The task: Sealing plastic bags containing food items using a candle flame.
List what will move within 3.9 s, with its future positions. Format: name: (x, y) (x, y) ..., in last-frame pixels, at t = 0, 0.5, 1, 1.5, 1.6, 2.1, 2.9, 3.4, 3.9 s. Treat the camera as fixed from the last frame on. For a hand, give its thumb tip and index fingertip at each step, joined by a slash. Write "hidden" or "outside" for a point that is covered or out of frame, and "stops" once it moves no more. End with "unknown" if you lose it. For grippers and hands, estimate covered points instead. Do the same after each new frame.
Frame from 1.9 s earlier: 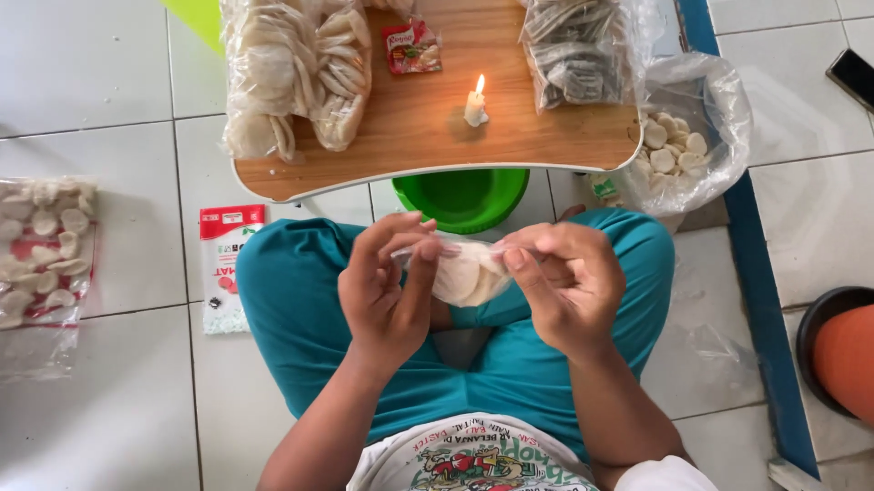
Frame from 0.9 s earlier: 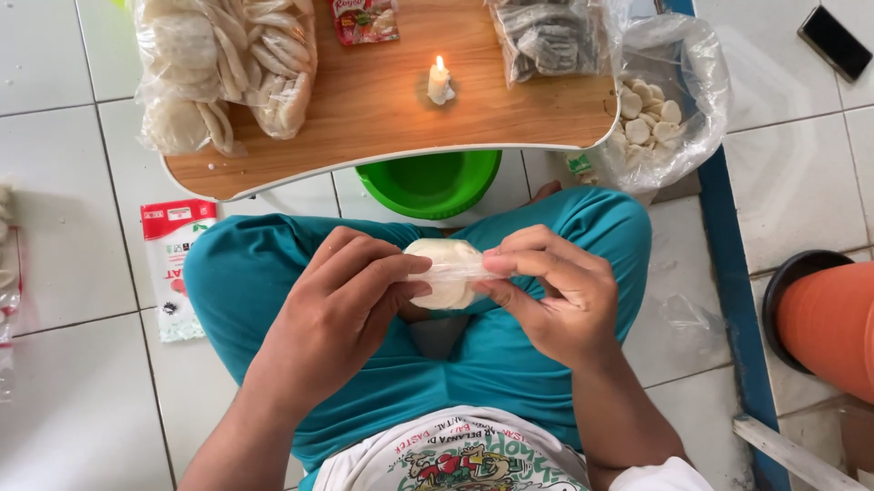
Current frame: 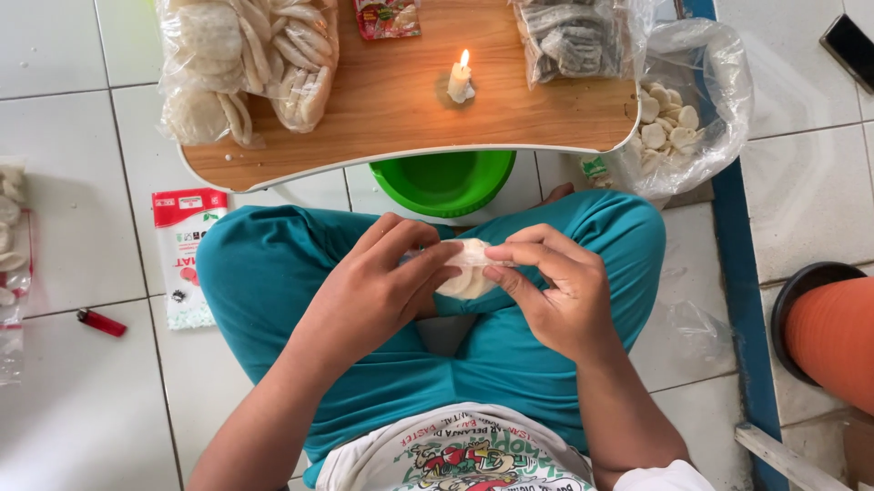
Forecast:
small clear bag of round white crackers: (466, 269) (461, 270) (463, 173) (461, 140) (458, 137) (447, 138) (458, 136) (471, 139) (484, 139)
left hand: (450, 277)/(458, 248) (428, 260)/(452, 254) (451, 133)/(432, 153) (447, 98)/(445, 109) (433, 91)/(438, 109) (410, 89)/(423, 108) (411, 93)/(420, 114) (420, 87)/(436, 111) (449, 84)/(452, 97)
right hand: (486, 274)/(491, 255) (492, 264)/(487, 257) (520, 160)/(521, 162) (506, 106)/(502, 116) (501, 104)/(498, 117) (492, 92)/(486, 104) (496, 80)/(490, 96) (512, 79)/(503, 93) (537, 91)/(531, 101)

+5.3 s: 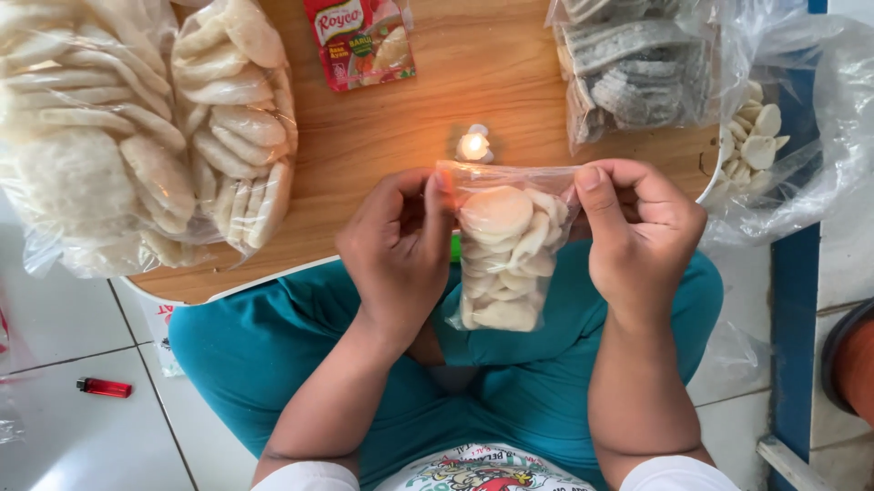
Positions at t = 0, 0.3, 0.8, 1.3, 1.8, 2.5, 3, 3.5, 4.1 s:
small clear bag of round white crackers: (507, 251) (496, 253) (459, 319) outside (451, 473) (479, 474) (526, 379) (503, 303) (481, 293)
left hand: (441, 178)/(435, 177) (427, 174)/(435, 182) (399, 264)/(422, 219) (377, 341)/(437, 323) (409, 454)/(411, 371) (448, 426)/(461, 403) (526, 314)/(528, 323) (514, 254)/(498, 236) (458, 236)/(464, 240)
right hand: (586, 177)/(582, 176) (575, 165)/(564, 174) (519, 251)/(508, 263) outside (410, 481)/(427, 450) (503, 435)/(509, 415) (586, 287)/(566, 288) (533, 243)/(545, 216) (518, 220)/(516, 223)

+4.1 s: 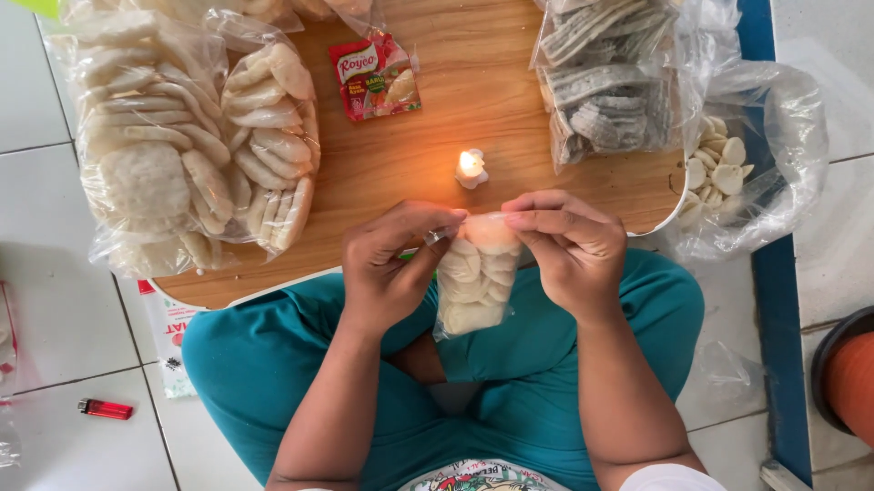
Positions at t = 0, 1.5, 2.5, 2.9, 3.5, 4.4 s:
small clear bag of round white crackers: (477, 276) (481, 272) (458, 272) (482, 267) (521, 272) (474, 279)
left hand: (458, 226)/(463, 227) (461, 239)/(457, 234) (412, 197)/(408, 200) (431, 193)/(433, 192) (493, 187)/(483, 195) (420, 197)/(413, 202)
right hand: (506, 219)/(505, 220) (503, 227)/(515, 211) (491, 185)/(495, 191) (523, 180)/(527, 188) (586, 191)/(593, 197) (524, 178)/(528, 187)

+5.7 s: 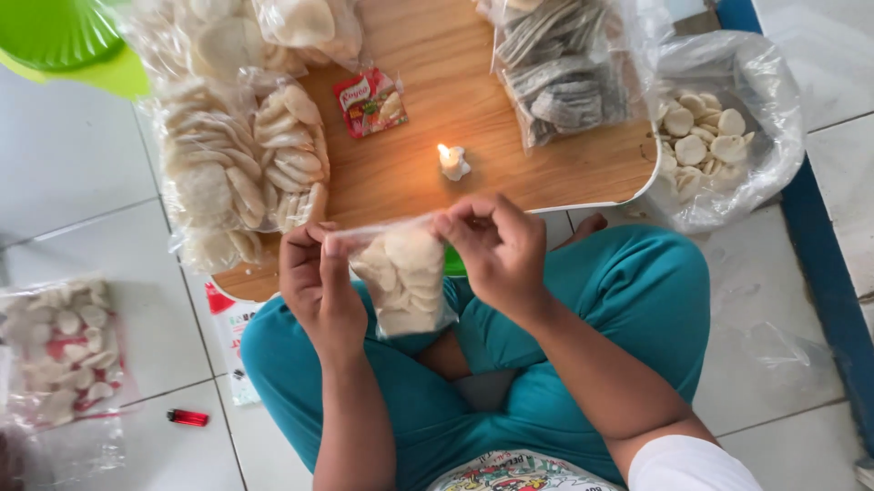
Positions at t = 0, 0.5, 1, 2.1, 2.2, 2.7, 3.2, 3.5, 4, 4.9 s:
small clear bag of round white crackers: (404, 277) (424, 316) (440, 370) (588, 162) (586, 162) (568, 35) (561, 49) stops
left hand: (329, 238)/(338, 229) (415, 284)/(441, 322) (350, 282)/(408, 299) (494, 301)/(500, 309) (493, 302)/(499, 309) (490, 304)/(497, 314) (486, 301)/(496, 308) (486, 306)/(491, 301) (477, 334)/(479, 312) (365, 425)/(335, 397)
right hand: (433, 215)/(442, 215) (441, 299)/(451, 296) (411, 360)/(411, 323) (666, 137)/(681, 161) (669, 138)/(680, 161) (679, 20)/(671, 53) (655, 120)/(719, 91) (611, 254)/(628, 250) (587, 354)/(622, 317) (697, 335)/(717, 280)

